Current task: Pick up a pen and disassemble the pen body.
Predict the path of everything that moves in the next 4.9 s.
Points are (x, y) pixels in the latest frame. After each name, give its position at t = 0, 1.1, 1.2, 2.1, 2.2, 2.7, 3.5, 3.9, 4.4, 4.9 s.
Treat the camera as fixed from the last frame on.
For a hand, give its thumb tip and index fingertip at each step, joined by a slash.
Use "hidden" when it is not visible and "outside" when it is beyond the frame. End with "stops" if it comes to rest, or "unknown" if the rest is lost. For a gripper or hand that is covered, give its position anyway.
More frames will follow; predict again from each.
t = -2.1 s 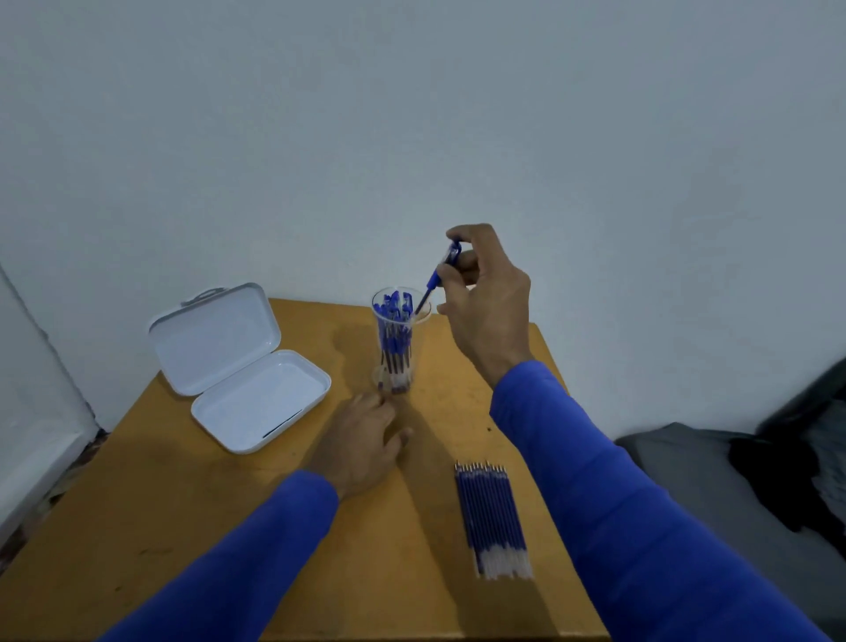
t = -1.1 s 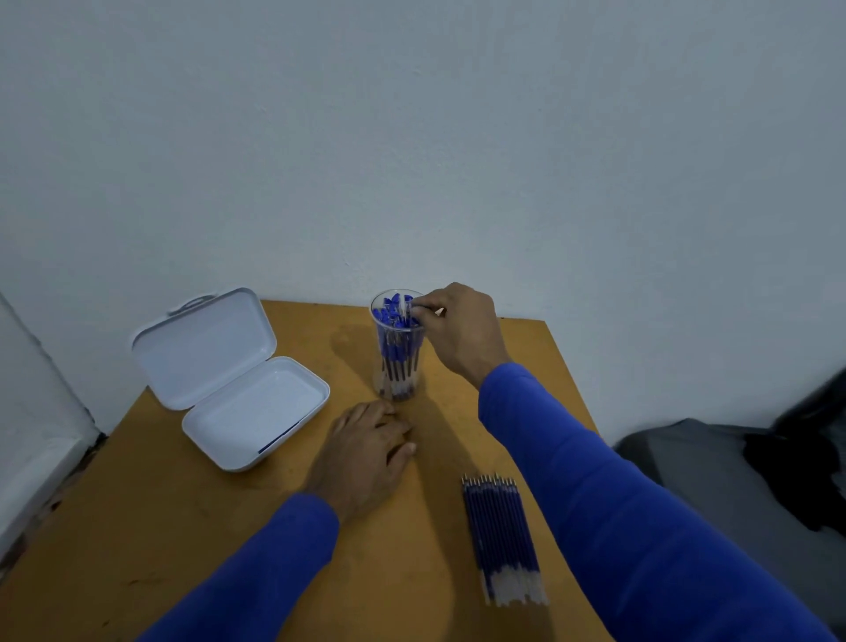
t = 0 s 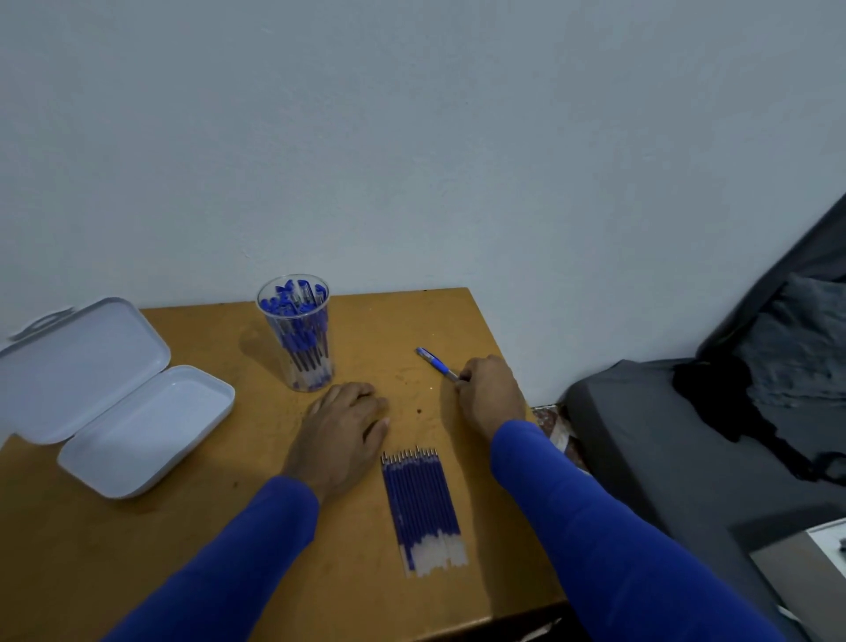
pen with blue grip: (449, 375) (218, 526) (229, 538) (251, 534) (246, 538) (227, 528) (227, 529) (230, 535) stops
blue and clear pen cap: (428, 356) (241, 495) (260, 511) (277, 516) (286, 507) (293, 482) (291, 491) hidden hidden hidden
left hand: (386, 412)/(384, 394) (223, 537)/(231, 534) (234, 545)/(241, 544) (245, 538)/(267, 529) (247, 539)/(268, 526) (230, 528)/(245, 515) (235, 530)/(243, 504) (240, 537)/(247, 506) stops
right hand: (467, 376)/(466, 378) (236, 513)/(241, 493) (244, 509)/(249, 510) (270, 511)/(264, 513) (279, 502)/(273, 508) (298, 476)/(290, 477) (288, 486)/(309, 457) (255, 497)/(272, 514) (255, 502)/(269, 524) (242, 506)/(264, 508)

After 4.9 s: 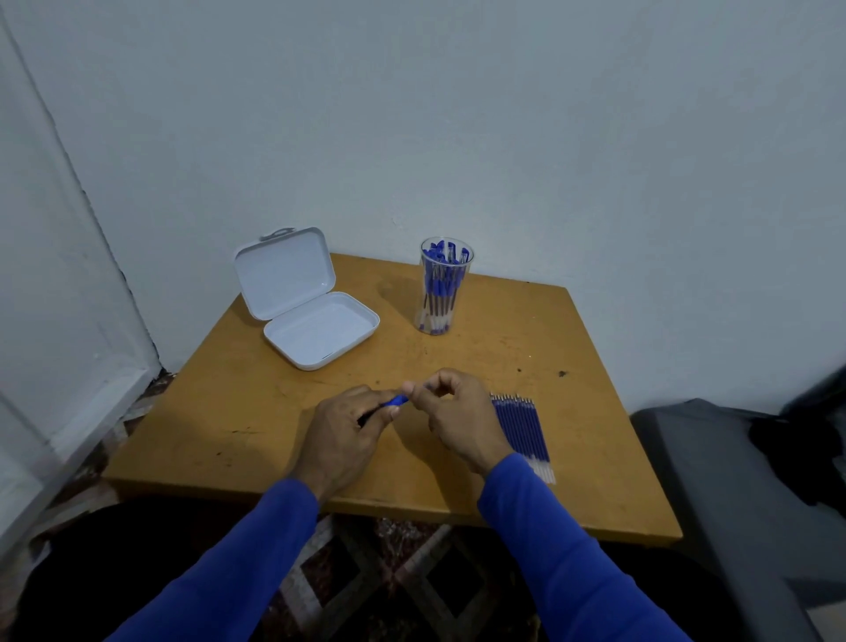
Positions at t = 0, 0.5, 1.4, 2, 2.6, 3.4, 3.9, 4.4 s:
small metal pen tip: (413, 390) (413, 388) hidden hidden hidden hidden hidden (430, 416)
blue ink refill: hidden hidden hidden hidden hidden (427, 375) (453, 367) (532, 390)
right hand: (405, 383)/(414, 392) (414, 386)/(414, 388) (409, 380)/(413, 388) (432, 410)/(430, 405) (430, 407)/(433, 396) (447, 358)/(440, 361) (461, 354)/(454, 355) (528, 386)/(533, 383)

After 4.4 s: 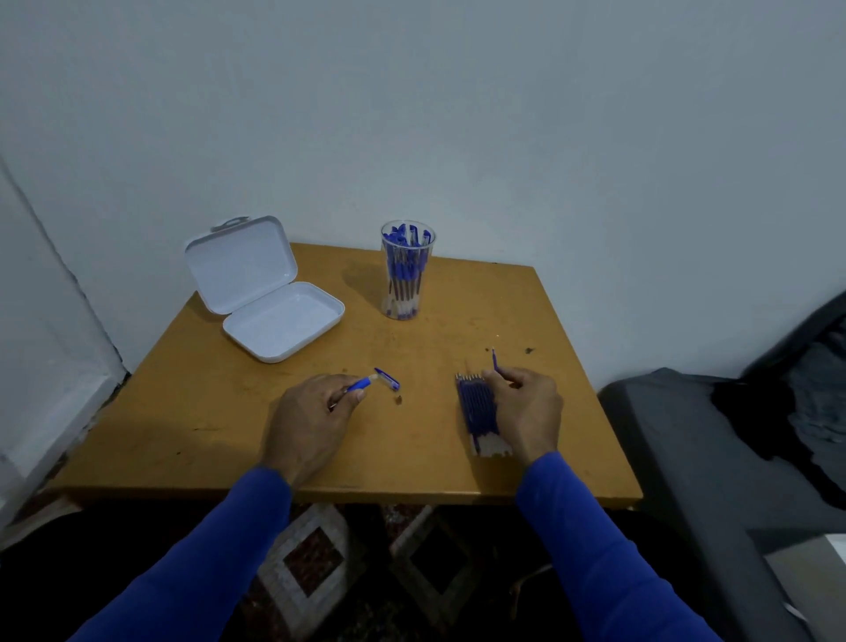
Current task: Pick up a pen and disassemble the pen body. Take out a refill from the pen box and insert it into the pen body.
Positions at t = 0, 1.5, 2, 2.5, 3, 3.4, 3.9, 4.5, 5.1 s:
pen with blue grip: (354, 387) (416, 392) (392, 378) (246, 358) (233, 363) (233, 365) (236, 364) (314, 380) (373, 388)
blue ink refill: hidden hidden hidden (292, 340) (294, 346) (296, 343) (324, 341) (366, 339) (444, 334)
left hand: (359, 387)/(360, 373) (422, 392)/(417, 377) (397, 376)/(399, 366) (250, 358)/(250, 349) (234, 361)/(237, 351) (235, 362)/(236, 352) (240, 363)/(238, 351) (320, 380)/(327, 365) (377, 391)/(383, 378)
right hand: (493, 364)/(498, 361) (510, 395)/(514, 394) (458, 368)/(469, 363) (322, 335)/(306, 326) (311, 343)/(291, 342) (300, 343)/(288, 343) (304, 332)/(288, 333) (357, 355)/(350, 354) (425, 343)/(418, 354)

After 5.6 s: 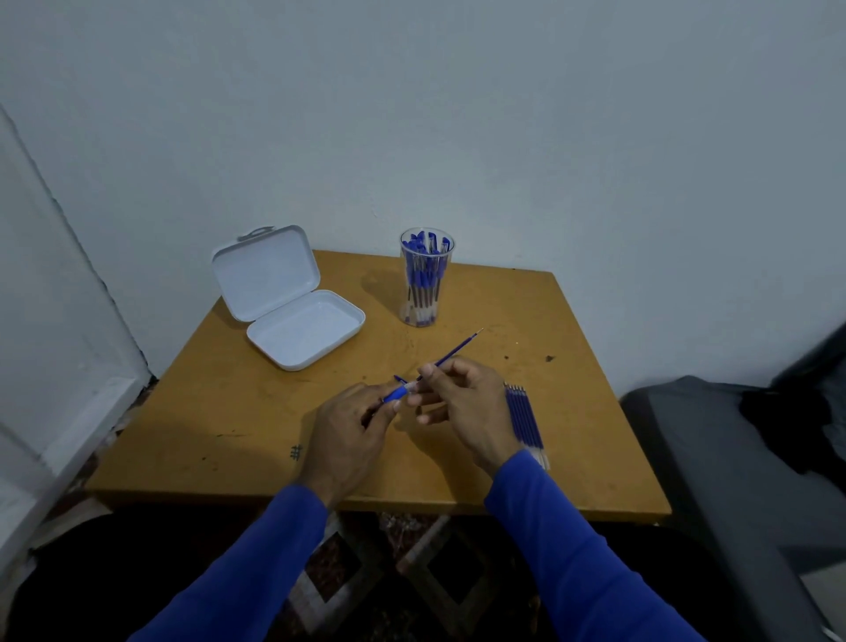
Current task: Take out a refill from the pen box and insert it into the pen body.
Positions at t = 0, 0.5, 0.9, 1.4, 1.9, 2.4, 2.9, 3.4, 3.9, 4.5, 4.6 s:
small metal pen tip: (418, 409) (418, 409) (418, 409) (423, 402) (428, 394) (431, 394) (425, 397) (418, 400) (420, 398) hidden hidden
blue ink refill: (447, 357) (415, 385) hidden hidden hidden hidden hidden hidden hidden hidden hidden
right hand: (428, 366)/(422, 375) (419, 370)/(421, 374) (434, 390)/(429, 390) (430, 391)/(428, 394) (435, 396)/(428, 392) (438, 396)/(430, 391) (425, 387)/(423, 403) (424, 385)/(422, 399) (421, 395)/(420, 391) (423, 398)/(417, 399) (423, 396)/(419, 400)

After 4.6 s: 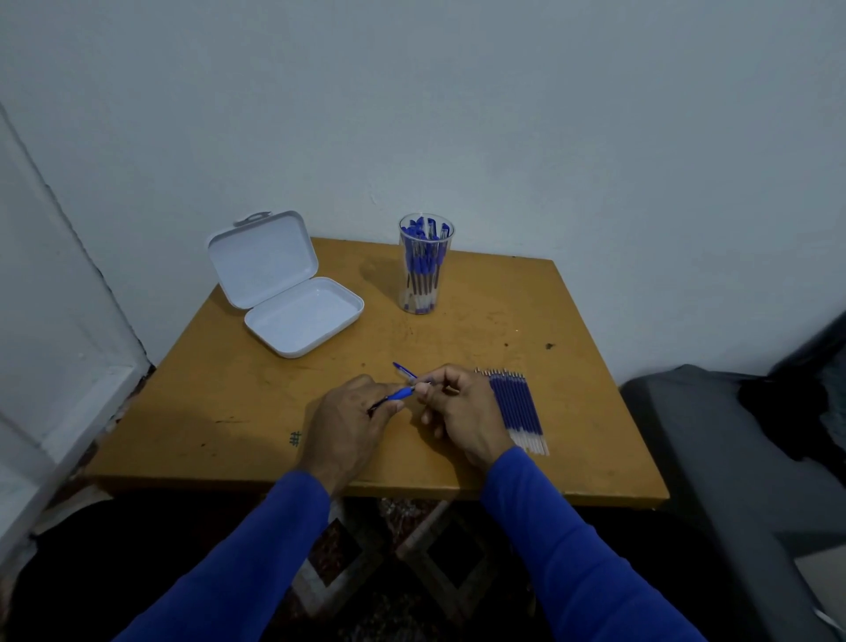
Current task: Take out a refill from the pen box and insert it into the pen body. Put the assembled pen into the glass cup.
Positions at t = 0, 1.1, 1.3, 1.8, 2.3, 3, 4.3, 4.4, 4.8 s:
pen with blue grip: (395, 396) (391, 392) (390, 392) (390, 392) (393, 393) (419, 347) (433, 247) hidden hidden
blue and clear pen cap: (406, 372) (434, 370) (436, 369) (420, 377) (418, 382) (442, 327) hidden hidden hidden
left hand: (399, 398)/(403, 379) (396, 391)/(398, 374) (395, 393)/(400, 375) (394, 394)/(396, 379) (392, 397)/(393, 385) (404, 376)/(399, 347) (422, 339)/(417, 321) (421, 339)/(416, 322) (412, 294)/(395, 255)
right hand: (422, 383)/(418, 386) (437, 372)/(431, 364) (440, 375)/(431, 364) (424, 374)/(429, 365) (420, 382)/(424, 374) (435, 332)/(440, 316) (438, 214)/(432, 205) (451, 224)/(445, 202) (428, 290)/(452, 259)

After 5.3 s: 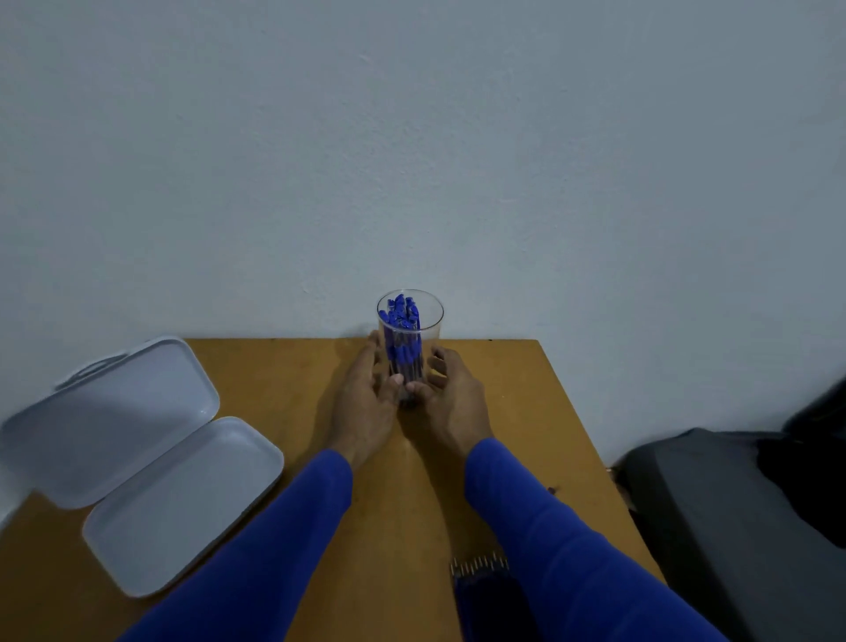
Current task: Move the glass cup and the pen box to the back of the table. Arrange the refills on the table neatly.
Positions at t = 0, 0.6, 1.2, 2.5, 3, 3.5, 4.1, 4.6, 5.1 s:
glass cup of pens: (408, 345) (420, 318) stops
white hinged pen box: (152, 459) (152, 459) (152, 459) (236, 413) (331, 344) (336, 336) (338, 348) stops
bunch of blue refills: (490, 606) (490, 606) (490, 606) (490, 606) (490, 606) (490, 606) (490, 606) outside (490, 635)
left hand: (395, 376)/(379, 331) (408, 345)/(392, 306) (409, 358)/(379, 307) (215, 509)/(180, 456) (304, 409)/(281, 365) (306, 400)/(285, 352) (387, 540)/(370, 481) outside/(470, 591) (465, 636)/(460, 590)
right hand: (416, 382)/(433, 343) (428, 354)/(444, 317) (416, 356)/(443, 341) (279, 488)/(315, 427) (349, 407)/(379, 378) (359, 402)/(380, 360) (462, 489)/(458, 455) (524, 621)/(546, 601) (504, 626)/(516, 613)

